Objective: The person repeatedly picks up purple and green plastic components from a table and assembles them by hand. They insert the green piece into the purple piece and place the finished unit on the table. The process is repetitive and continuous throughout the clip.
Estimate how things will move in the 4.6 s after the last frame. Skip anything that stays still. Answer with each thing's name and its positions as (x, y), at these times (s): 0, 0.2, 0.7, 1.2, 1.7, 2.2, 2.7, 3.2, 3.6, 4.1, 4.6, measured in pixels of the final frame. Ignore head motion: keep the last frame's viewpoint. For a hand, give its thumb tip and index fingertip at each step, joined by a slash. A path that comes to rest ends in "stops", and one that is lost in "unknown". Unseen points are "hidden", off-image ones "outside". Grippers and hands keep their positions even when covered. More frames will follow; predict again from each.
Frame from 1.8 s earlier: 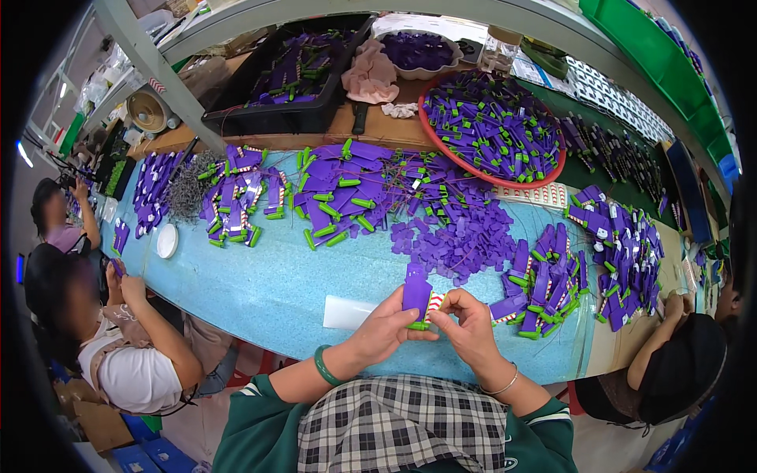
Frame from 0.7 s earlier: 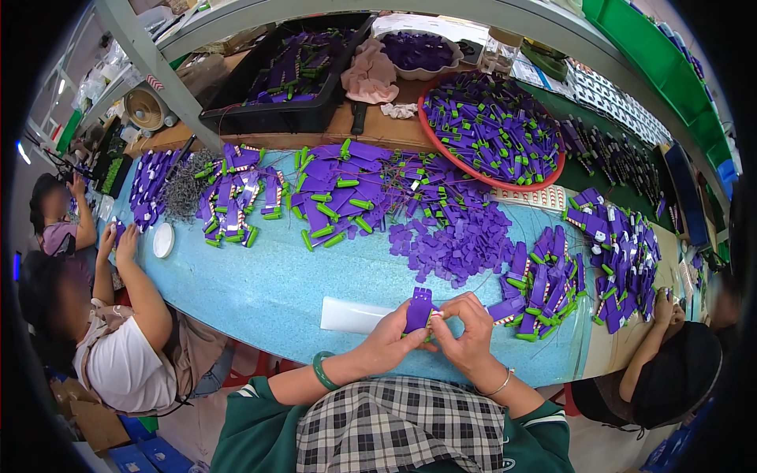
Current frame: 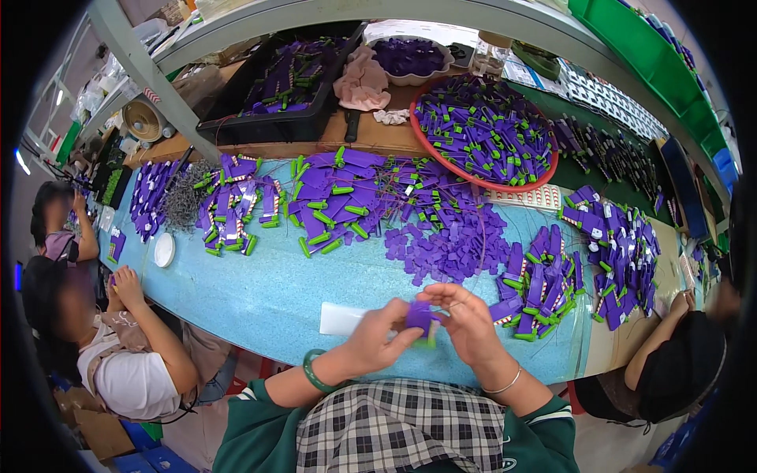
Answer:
purple boot-shaped piece with green base: (420, 319) (415, 324) (426, 347) (443, 328) (446, 304) (440, 305) (449, 301) (456, 299) (453, 291) (437, 303) (437, 327)
green-tipped purple insert with wire: hidden hidden hidden hidden hidden hidden (421, 216) (433, 227) (412, 258) (409, 286) (413, 315)
red-and-white striped sticker: (429, 322) (427, 323) (440, 347) (450, 323) (457, 302) (452, 303) (461, 299) (468, 298) (464, 291) (451, 304) (446, 324)
left hand: (421, 329)/(416, 327) (408, 326)/(409, 334) (409, 349)/(414, 352) (434, 328)/(432, 323) (413, 218)/(417, 208) (404, 222)/(418, 216) (418, 218)/(424, 211) (420, 232)/(429, 220) (416, 276)/(419, 254) (418, 303)/(417, 286) (411, 325)/(419, 313)
right hand: (448, 306)/(426, 297) (432, 315)/(423, 309) (418, 324)/(415, 336) (451, 325)/(454, 316) (449, 313)/(443, 294) (447, 316)/(440, 296) (452, 313)/(447, 293) (459, 311)/(454, 289) (454, 306)/(457, 276) (444, 316)/(447, 290) (448, 338)/(437, 314)

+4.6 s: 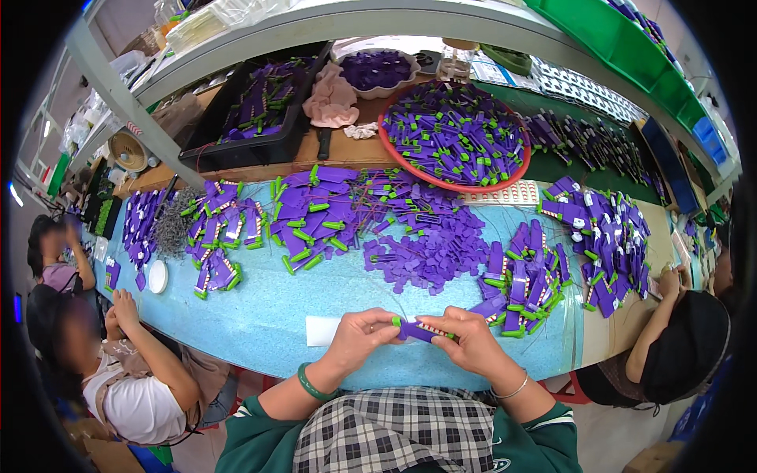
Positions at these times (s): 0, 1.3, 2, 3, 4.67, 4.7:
purple boot-shaped piece with green base: (422, 332) (364, 307) (414, 330) hidden hidden hidden
purple boot-shaped piece with green base: hidden hidden hidden (398, 309) (326, 304) (334, 303)
empty white sticker backing strip: (324, 331) (324, 331) (324, 331) (324, 331) (505, 410) (504, 415)
red-and-white striped sticker: (431, 329) (374, 310) hidden hidden hidden hidden
left hand: (396, 332)/(403, 320) (368, 303)/(375, 299) (417, 337)/(412, 331) (397, 306)/(406, 304) (327, 304)/(332, 290) (334, 308)/(339, 293)
right hand: (434, 342)/(420, 319) (481, 272)/(481, 267) (419, 326)/(427, 316) (425, 312)/(426, 281) (507, 429)/(504, 421) (508, 436)/(506, 428)

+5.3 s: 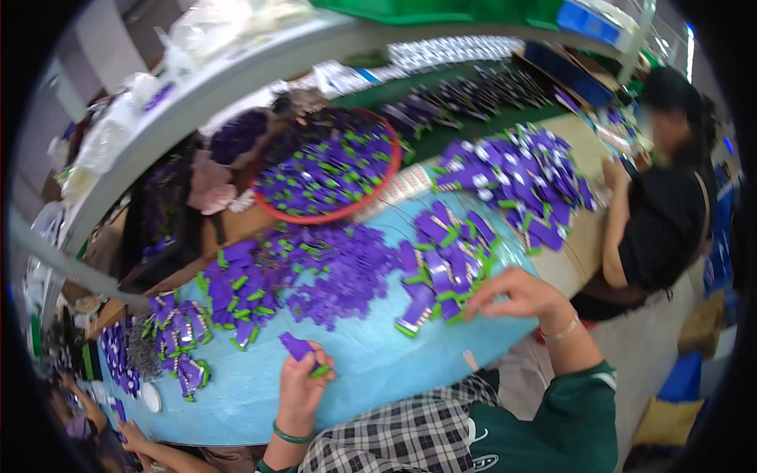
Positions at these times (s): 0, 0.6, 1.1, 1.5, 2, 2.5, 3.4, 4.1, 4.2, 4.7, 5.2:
purple boot-shaped piece with green base: (303, 354) (303, 360) (330, 363) (322, 376) (308, 387) (319, 382) (324, 368) (324, 356) (325, 357) (330, 357) (333, 366)
strip of red-and-white stickers: (399, 189) (390, 197) (358, 363) (360, 368) (366, 369) (355, 386) (357, 378) stops
left hand: (309, 355)/(315, 346) (313, 360)/(319, 354) (347, 360)/(348, 359) (342, 372)/(340, 370) (327, 379)/(325, 379) (334, 379)/(341, 381) (342, 369)/(343, 366) (331, 368)/(331, 342) (333, 369)/(331, 342) (345, 370)/(340, 348) (336, 372)/(350, 362)
right hand: (483, 314)/(471, 311) (432, 209)/(426, 205) (388, 375)/(376, 356) (348, 373)/(347, 365) (421, 351)/(436, 344) (342, 379)/(336, 372) (339, 354)/(336, 344) (344, 362)/(349, 358) (344, 363)/(349, 358) (347, 365)/(353, 361) (342, 370)/(341, 351)

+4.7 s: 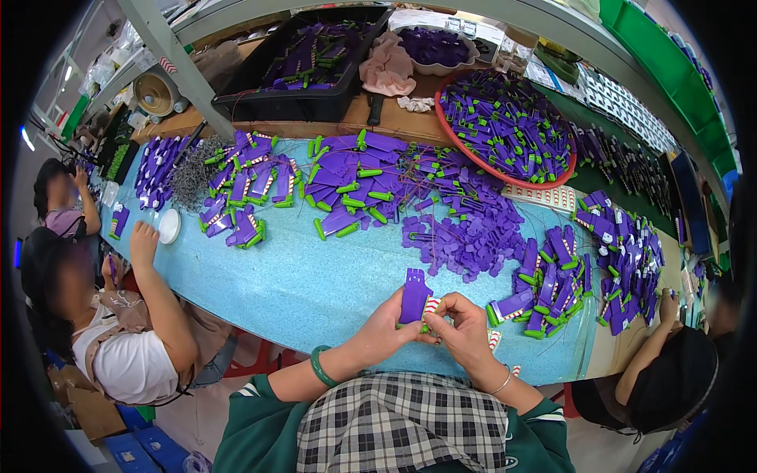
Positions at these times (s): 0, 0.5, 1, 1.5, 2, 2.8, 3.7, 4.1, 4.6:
purple boot-shaped piece with green base: (415, 299) (419, 310) (422, 340) (422, 323) (429, 343) (466, 292) (439, 317) (412, 319) (399, 316)
green-tipped purple insert with wire: hidden hidden hidden hidden hidden (429, 248) (416, 304) (443, 337) hidden
red-and-white striped sticker: (432, 306) (435, 315) (424, 338) hidden hidden (479, 292) (452, 315) (425, 317) hidden
left hand: (426, 320)/(432, 296) (423, 318)/(435, 315) (433, 321)/(439, 345) (411, 329)/(414, 335) (413, 343)/(418, 346) (422, 254)/(425, 242) (415, 314)/(421, 304) (431, 334)/(434, 322) (405, 329)/(402, 321)
right hand: (426, 316)/(433, 315) (424, 319)/(435, 300) (439, 317)/(413, 309) (429, 305)/(434, 312) (428, 335)/(426, 352) (467, 305)/(468, 284) (452, 328)/(448, 311) (430, 347)/(435, 328) (456, 303)/(462, 299)

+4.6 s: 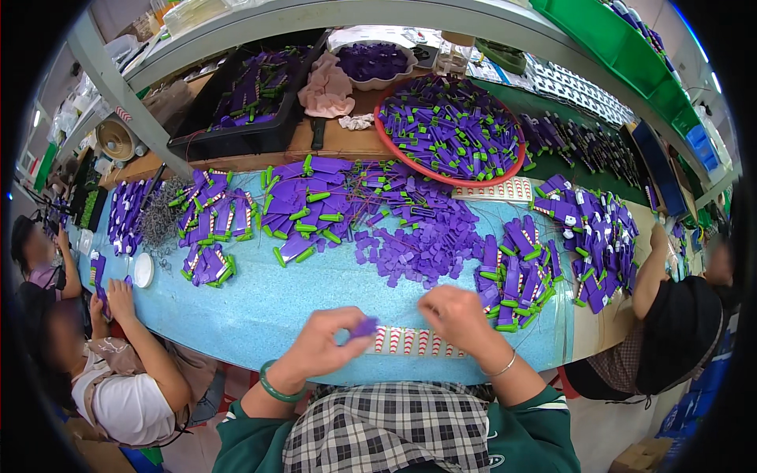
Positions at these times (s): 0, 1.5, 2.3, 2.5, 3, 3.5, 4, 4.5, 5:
purple boot-shaped piece with green base: (363, 330) (399, 332) hidden hidden hidden hidden hidden hidden hidden
purple boot-shaped piece with green base: (293, 247) (293, 247) (331, 300) (343, 316) (368, 326) (343, 316) (366, 321) (361, 303) (370, 305)
strip of red-and-white stickers: (419, 343) (419, 343) (419, 343) (390, 346) (404, 342) (380, 323) (422, 336) stops
red-and-white striped sticker: hidden hidden (382, 338) (385, 344) (393, 340) (391, 332) (388, 323) (394, 312) (393, 310)
left hand: (371, 341)/(366, 335) (409, 334)/(408, 339) (312, 284)/(310, 273) (352, 325)/(358, 318) (383, 336)/(386, 333) (352, 313)/(349, 308) (382, 327)/(383, 323) (371, 312)/(373, 291) (378, 322)/(386, 294)
right hand: (421, 309)/(425, 305) (406, 325)/(411, 321) (388, 338)/(388, 324) (388, 334)/(386, 328) (395, 326)/(396, 320) (392, 324)/(390, 319) (399, 317)/(396, 309) (390, 318)/(394, 314) (391, 320)/(395, 316)

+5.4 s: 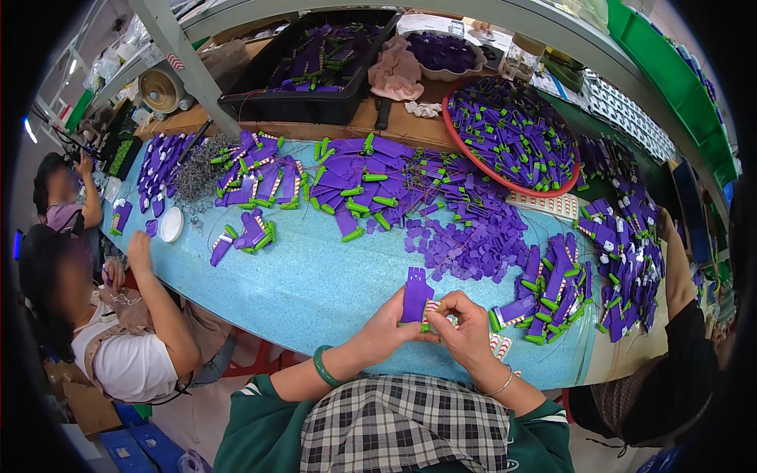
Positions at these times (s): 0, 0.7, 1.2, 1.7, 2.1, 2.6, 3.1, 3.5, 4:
purple boot-shaped piece with green base: (416, 299) (422, 312) (430, 325) (420, 322) (437, 340) (441, 331) (492, 281) (483, 281) (448, 318)
green-tipped purple insert with wire: hidden hidden hidden hidden hidden hidden hidden (439, 263) (422, 305)
red-and-white striped sticker: (432, 307) (427, 314) (424, 320) (430, 317) (453, 306) (477, 294) (498, 282) (486, 283) (453, 315)
left hand: (425, 323)/(433, 297) (431, 334)/(439, 317) (432, 311)/(438, 337) (420, 323)/(420, 314) (418, 338)/(421, 344) (421, 330)/(426, 331) (434, 220)/(435, 214) (432, 265)/(437, 255) (419, 312)/(425, 303)
right hand: (427, 315)/(434, 314) (435, 320)/(448, 326) (416, 333)/(417, 310) (453, 303)/(436, 291) (432, 315)/(435, 323) (453, 344)/(450, 363) (480, 293)/(482, 274) (469, 300)/(482, 268) (454, 331)/(445, 307)

